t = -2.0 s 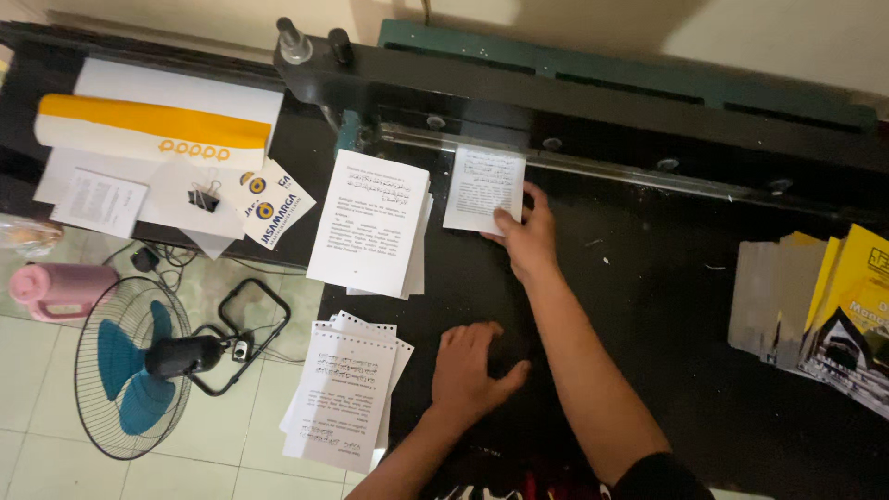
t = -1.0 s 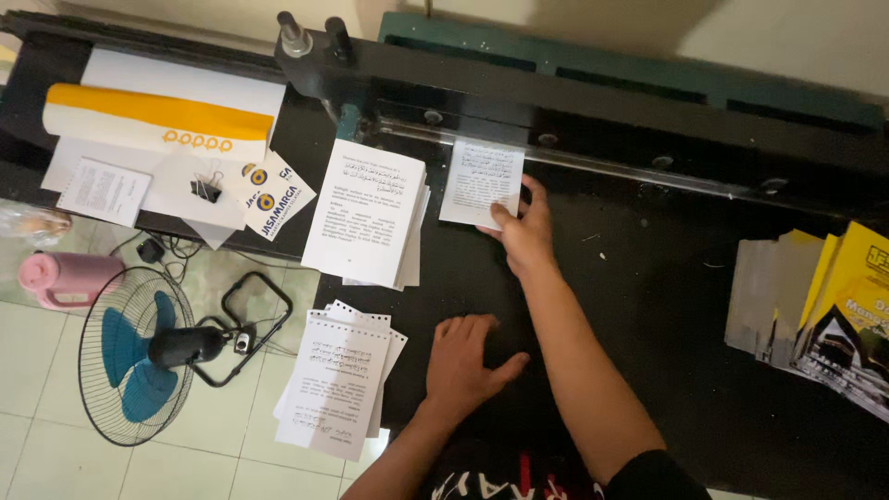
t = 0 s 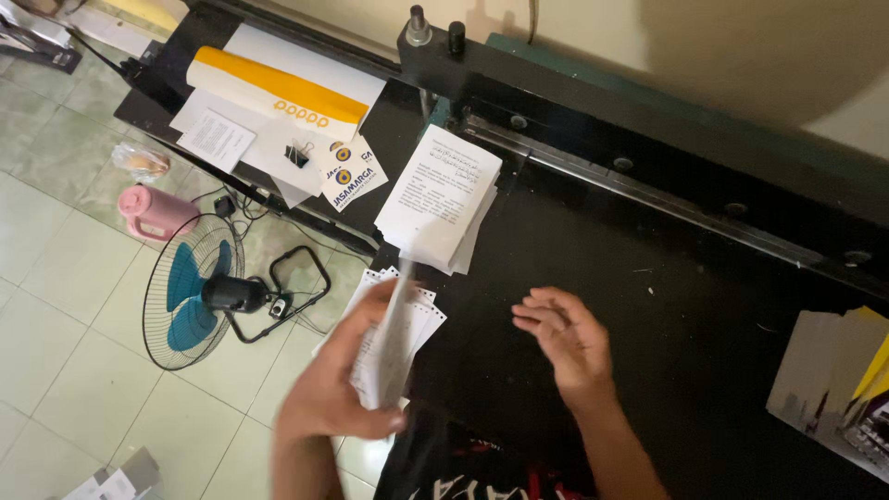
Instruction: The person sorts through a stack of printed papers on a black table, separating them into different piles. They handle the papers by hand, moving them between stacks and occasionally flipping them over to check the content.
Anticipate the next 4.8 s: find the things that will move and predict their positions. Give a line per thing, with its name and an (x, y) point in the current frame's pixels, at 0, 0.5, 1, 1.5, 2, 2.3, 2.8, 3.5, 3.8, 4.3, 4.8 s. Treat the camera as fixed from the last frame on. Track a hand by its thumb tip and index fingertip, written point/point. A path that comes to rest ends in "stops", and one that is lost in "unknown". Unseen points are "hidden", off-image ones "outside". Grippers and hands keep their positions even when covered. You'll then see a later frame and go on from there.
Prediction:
thin bundle of printed pages: (389, 340) (369, 332) stops
thin bundle of printed pages: (439, 196) (439, 196) (443, 191) (441, 186) (583, 286) (592, 323) (584, 327) (552, 236) (548, 199) stops
left hand: (407, 429)/(416, 323) (379, 249)/(350, 217) (406, 186)/(406, 172) (406, 186)/(401, 169) (530, 286)/(529, 274) (577, 326)/(581, 313) (567, 334)/(565, 325) (523, 339)/(508, 313) (537, 366)/(523, 330) (550, 370)/(530, 325) (551, 372)/(531, 327)
right hand: (543, 334)/(538, 304) (464, 287)/(486, 239) (438, 275)/(469, 221) (438, 280)/(468, 221) (572, 316)/(605, 265) (579, 344)/(583, 334) (581, 343)/(586, 330) (562, 275)/(595, 254) (554, 238)/(582, 217) (557, 221)/(586, 202) (558, 222)/(586, 203)

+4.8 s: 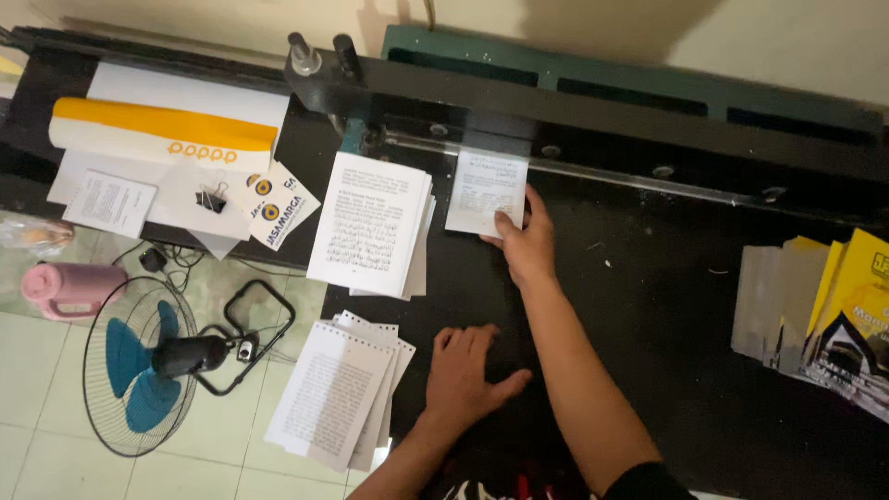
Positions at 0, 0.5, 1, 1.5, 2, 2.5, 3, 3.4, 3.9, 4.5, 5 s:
thin bundle of printed pages: (488, 192) (516, 243) (479, 372) (331, 402) stops
thin bundle of printed pages: (368, 224) (368, 224) (368, 224) (368, 224) (373, 225) (372, 221) (370, 230) (561, 313) (556, 332) (535, 306) (505, 237)
left hand: (528, 382)/(498, 339) (487, 371)/(478, 346) (447, 433)/(484, 345) (394, 448)/(324, 403) (340, 237)/(330, 220) (330, 238)/(319, 219) (347, 294)/(339, 269) (541, 345)/(542, 326) (539, 352)/(533, 344) (527, 345)/(528, 324) (493, 339)/(473, 324)
right hand: (500, 222)/(523, 194) (536, 289)/(561, 251) (524, 412)/(539, 344) (503, 350)/(498, 333) (404, 342)/(413, 285) (401, 327)/(404, 275) (472, 317)/(499, 250) (553, 347)/(564, 325) (549, 353)/(552, 342) (558, 361)/(588, 319) (524, 276)/(549, 240)

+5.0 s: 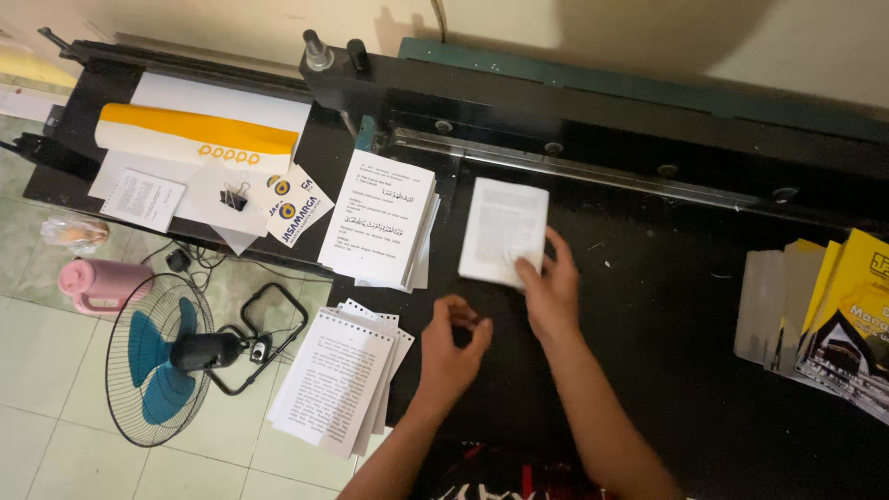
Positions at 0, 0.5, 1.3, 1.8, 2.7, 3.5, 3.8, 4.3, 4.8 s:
thin bundle of printed pages: (504, 232) (490, 190) (487, 189) (502, 215) (321, 360) (340, 375) stops
thin bundle of printed pages: (376, 218) (376, 218) (376, 218) (376, 218) (376, 218) (382, 210) (378, 210) (380, 211) (516, 264)
left hand: (487, 327)/(469, 312) (523, 357)/(496, 332) (529, 357)/(502, 325) (516, 354)/(494, 330) (374, 394)/(320, 365) (343, 223)/(338, 207) (338, 224)/(329, 207) (334, 224)/(330, 207) (454, 294)/(449, 287)
right hand: (521, 269)/(547, 236) (505, 221)/(524, 196) (504, 219)/(525, 194) (521, 253)/(545, 220) (504, 342)/(499, 326) (398, 298)/(414, 246) (392, 310)/(407, 249) (393, 317)/(408, 250) (515, 328)/(541, 257)

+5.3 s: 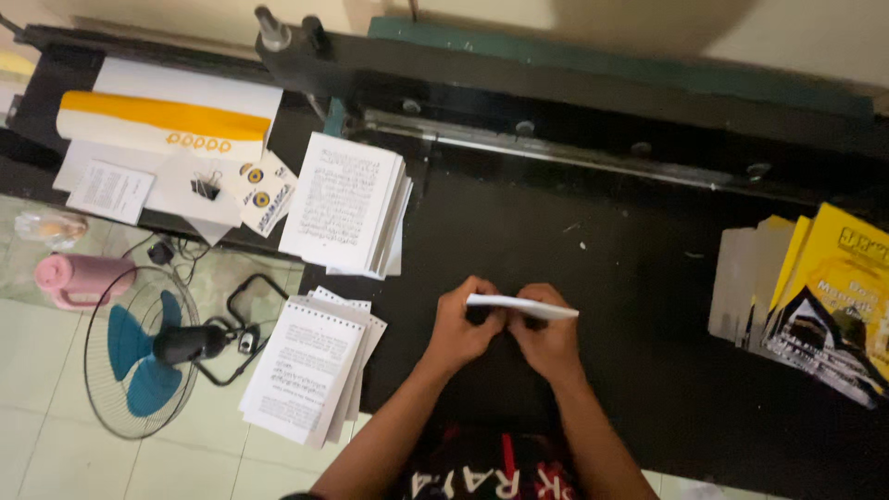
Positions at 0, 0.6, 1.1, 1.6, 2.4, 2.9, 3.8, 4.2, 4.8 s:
thin bundle of printed pages: (522, 306) (483, 262) (457, 193) (461, 175) (461, 177) (485, 238) (299, 363) (300, 376) (300, 376)
left hand: (503, 320)/(495, 313) (488, 307)/(486, 285) (480, 331)/(461, 309) (496, 331)/(471, 307) (503, 336)/(474, 309) (434, 312)/(433, 300) (358, 416)/(288, 370) (276, 228)/(251, 210) (312, 266)/(307, 245)
right hand: (515, 320)/(520, 310) (514, 315)/(538, 274) (472, 238)/(493, 213) (473, 208)/(496, 185) (474, 209)/(504, 184) (507, 285)/(535, 243) (457, 318)/(452, 299) (361, 319)/(373, 254) (421, 295)/(455, 219)

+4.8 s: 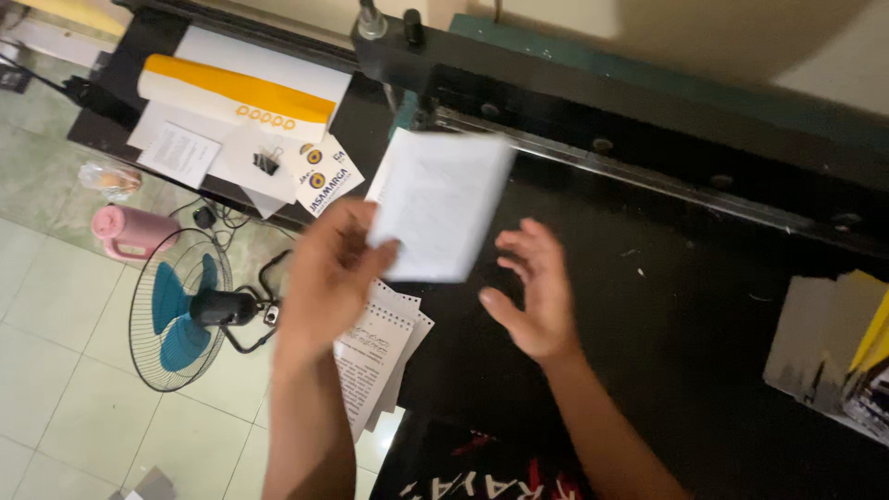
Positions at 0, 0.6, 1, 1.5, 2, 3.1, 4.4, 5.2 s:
thin bundle of printed pages: (438, 206) (569, 320) (547, 281) (522, 202) (526, 186) (527, 188) (452, 356) (345, 357)
thick stack of hole-punched pages: (378, 361) (378, 361) (378, 361) (378, 361) (378, 361) (378, 361) (378, 361) (352, 361)
left hand: (391, 258)/(390, 237) (558, 335)/(552, 326) (548, 306)/(544, 300) (524, 347)/(502, 316) (531, 347)/(506, 316) (560, 401)/(557, 394) (424, 419)/(486, 350) (296, 404)/(306, 402)
right hand: (485, 301)/(528, 231) (567, 342)/(572, 335) (566, 336)/(600, 296) (535, 240)/(560, 220) (538, 217)/(562, 196) (540, 219)/(563, 197) (513, 395)/(511, 335) (372, 357)/(392, 290)

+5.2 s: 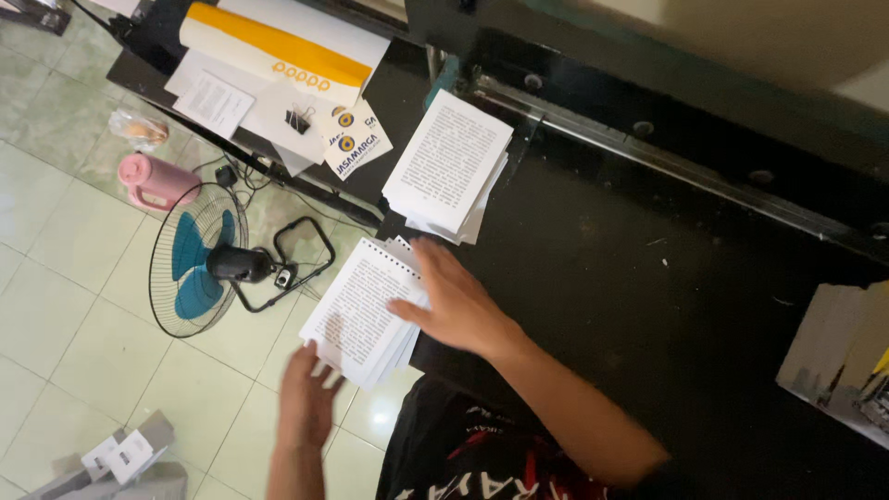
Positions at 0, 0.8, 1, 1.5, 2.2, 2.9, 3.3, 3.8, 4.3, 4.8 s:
thin bundle of printed pages: (447, 161) (447, 161) (447, 161) (447, 161) (447, 161) (447, 161) (447, 161) (450, 161) (452, 151) (688, 343)
thick stack of hole-punched pages: (371, 314) (483, 327) (489, 340) (523, 326) (522, 337) (475, 319) stops
left hand: (313, 350)/(322, 351) (452, 375)/(429, 318) (479, 377)/(452, 330) (533, 381)/(494, 321) (527, 386)/(494, 338) (471, 388)/(453, 367) (399, 179)/(381, 160) (419, 172)/(410, 157) (426, 165)/(416, 150) (683, 362)/(671, 331)
right hand: (393, 311)/(416, 249) (532, 353)/(546, 285) (539, 359)/(545, 299) (597, 360)/(587, 291) (593, 364)/(589, 304) (512, 297)/(517, 291) (474, 272)/(491, 207) (468, 272)/(483, 201) (508, 249)/(542, 189) (679, 373)/(685, 357)

